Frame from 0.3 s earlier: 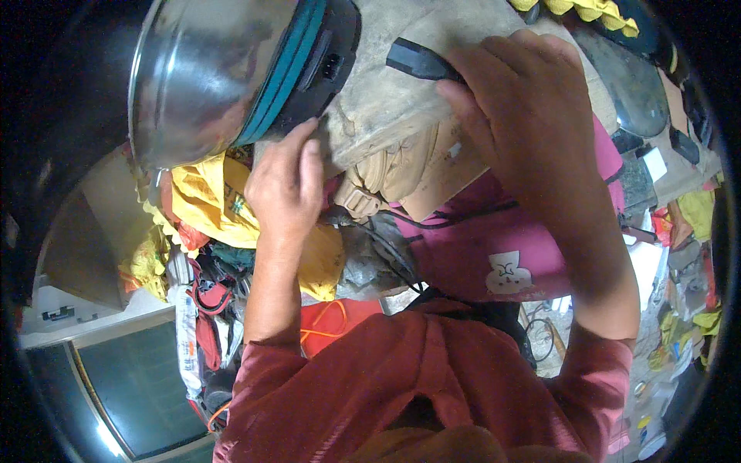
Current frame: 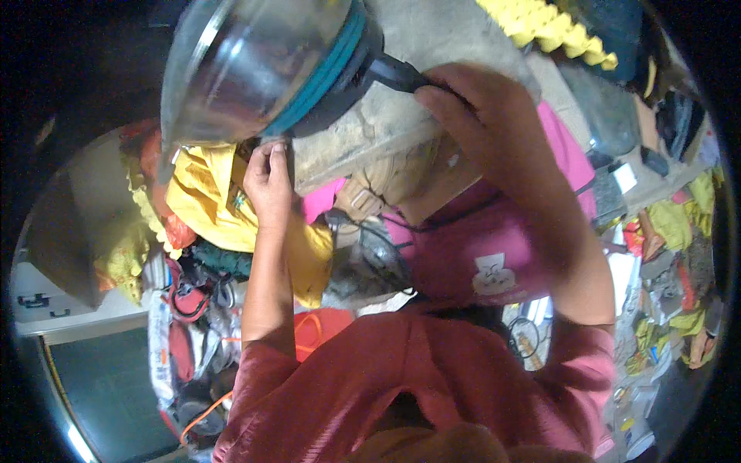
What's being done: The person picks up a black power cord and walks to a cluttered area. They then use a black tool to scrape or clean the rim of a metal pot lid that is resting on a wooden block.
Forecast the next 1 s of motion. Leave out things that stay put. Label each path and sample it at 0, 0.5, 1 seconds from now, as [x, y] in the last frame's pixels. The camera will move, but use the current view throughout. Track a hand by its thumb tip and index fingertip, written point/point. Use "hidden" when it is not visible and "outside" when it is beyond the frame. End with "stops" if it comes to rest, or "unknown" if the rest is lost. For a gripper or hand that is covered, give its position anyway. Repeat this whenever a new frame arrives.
black power cord: [401, 75] [462, 127] [418, 227]
left hand: [277, 149]/[281, 147] [356, 174]/[334, 136] [371, 239]/[390, 170]
right hand: [426, 96]/[429, 89] [501, 149]/[446, 165] [434, 260]/[456, 226]

